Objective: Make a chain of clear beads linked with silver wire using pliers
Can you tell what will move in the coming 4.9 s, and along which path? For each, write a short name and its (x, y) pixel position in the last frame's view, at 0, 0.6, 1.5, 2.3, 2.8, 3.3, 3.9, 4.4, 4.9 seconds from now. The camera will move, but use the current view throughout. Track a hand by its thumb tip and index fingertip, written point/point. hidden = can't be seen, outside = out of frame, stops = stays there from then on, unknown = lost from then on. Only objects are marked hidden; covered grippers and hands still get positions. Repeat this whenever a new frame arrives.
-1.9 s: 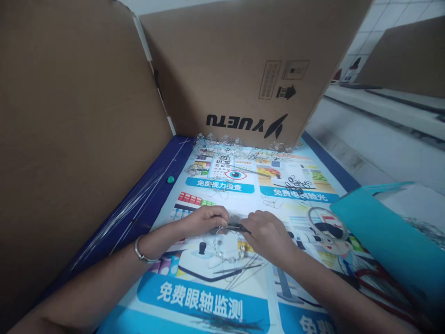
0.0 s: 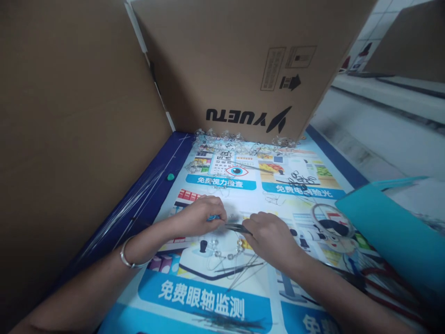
left hand: (221, 220)/(225, 224) (220, 218)/(223, 222) (224, 221)/(226, 226) (223, 221)/(226, 227) (223, 222)/(226, 228) (225, 223)/(227, 229) (225, 221)/(228, 226) (225, 223)/(229, 225) (220, 210)/(220, 213)

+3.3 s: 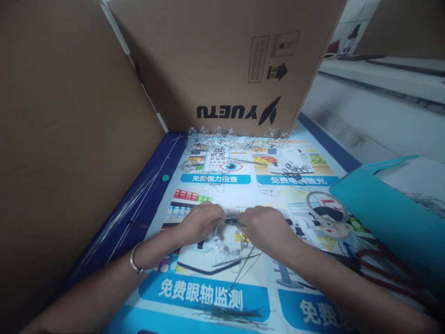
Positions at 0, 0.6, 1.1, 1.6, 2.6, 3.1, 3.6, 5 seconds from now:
small dark pliers: (238, 222) (241, 218) (239, 222) (242, 215) (254, 231) (249, 231) (244, 225) (234, 220)
clear bead and silver wire chain: (227, 244) (227, 240) (226, 244) (220, 236) (222, 239) (222, 245) (222, 243) (221, 239)
left hand: (219, 219)/(222, 224) (219, 217)/(222, 221) (219, 219)/(223, 220) (214, 206)/(214, 209) (214, 213)/(214, 216) (214, 217)/(215, 220) (213, 216)/(217, 217) (217, 209)/(219, 213)
right hand: (244, 225)/(246, 227) (245, 222)/(250, 224) (247, 223)/(248, 226) (243, 219)/(248, 222) (257, 234)/(265, 234) (259, 235)/(261, 233) (256, 224)/(256, 229) (250, 222)/(246, 226)

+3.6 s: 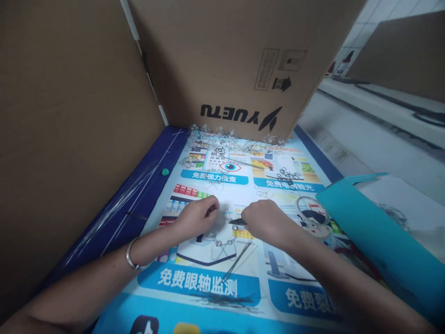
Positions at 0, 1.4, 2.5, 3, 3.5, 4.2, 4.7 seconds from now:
small dark pliers: (241, 222) (233, 217) (237, 215) (235, 214) (233, 213) (233, 214) (234, 210)
right hand: (253, 221)/(252, 226) (248, 219)/(243, 223) (245, 214)/(247, 220) (245, 214)/(246, 220) (237, 218)/(242, 219) (235, 219)/(239, 219) (236, 215)/(240, 216)

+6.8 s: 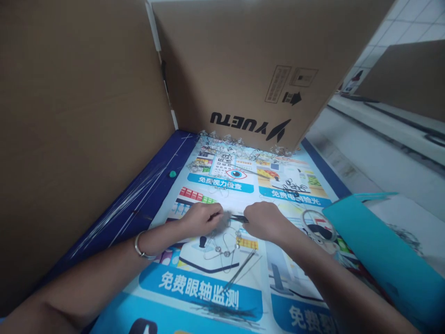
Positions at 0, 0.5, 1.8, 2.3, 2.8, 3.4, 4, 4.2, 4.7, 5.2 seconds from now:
small dark pliers: (243, 219) (246, 214) (248, 203) (241, 208) (244, 208) (243, 208) (242, 211) (241, 214) (243, 209) (243, 210)
clear bead and silver wire chain: (223, 244) (224, 244) (222, 237) (222, 238) (221, 234) stops
left hand: (217, 216)/(218, 221) (220, 217)/(223, 221) (222, 206)/(218, 213) (223, 207)/(220, 215) (216, 205)/(216, 209) (216, 205)/(216, 208) (215, 206)/(217, 209) (215, 206)/(217, 209) (218, 207)/(223, 207) (223, 212)/(228, 213)
right hand: (247, 223)/(250, 222) (246, 219)/(252, 221) (249, 204)/(248, 202) (243, 209)/(241, 206) (249, 207)/(244, 204) (248, 207)/(245, 203) (250, 208)/(245, 206) (249, 210)/(244, 208) (249, 207)/(244, 207) (244, 210)/(241, 209)

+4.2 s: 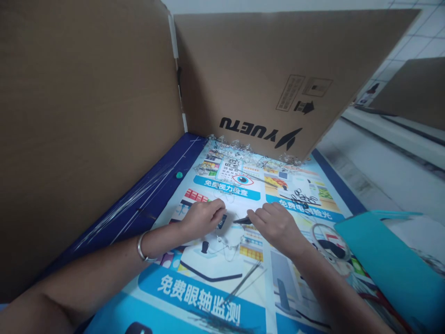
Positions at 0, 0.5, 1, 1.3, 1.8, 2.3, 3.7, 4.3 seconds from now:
left hand: (221, 210)/(222, 213) (224, 212)/(228, 212) (228, 218)/(233, 219) (227, 212)/(229, 216) stops

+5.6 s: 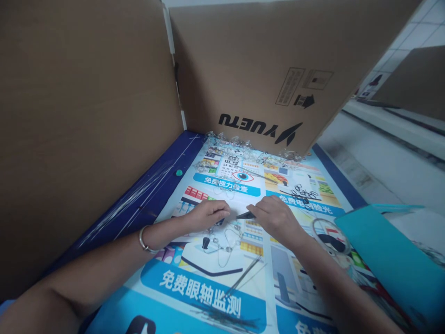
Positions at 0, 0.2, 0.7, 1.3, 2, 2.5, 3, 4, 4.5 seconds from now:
small dark pliers: (248, 215) (248, 214) (250, 215) (250, 215) (246, 217) (243, 217) (244, 215) (244, 217) (239, 224)
left hand: (229, 213)/(228, 219) (229, 215)/(229, 221) (229, 222)/(232, 225) (230, 228)/(233, 227) (224, 216)/(228, 224) (229, 221)/(227, 226) (229, 220)/(227, 225) (226, 209)/(226, 213) (228, 212)/(228, 216)
right hand: (255, 212)/(249, 210) (255, 210)/(249, 210) (256, 211)/(253, 211) (257, 210)/(252, 211) (252, 213)/(247, 214) (246, 217)/(244, 217) (244, 217)/(243, 211) (241, 225)/(244, 219) (241, 229)/(250, 229)

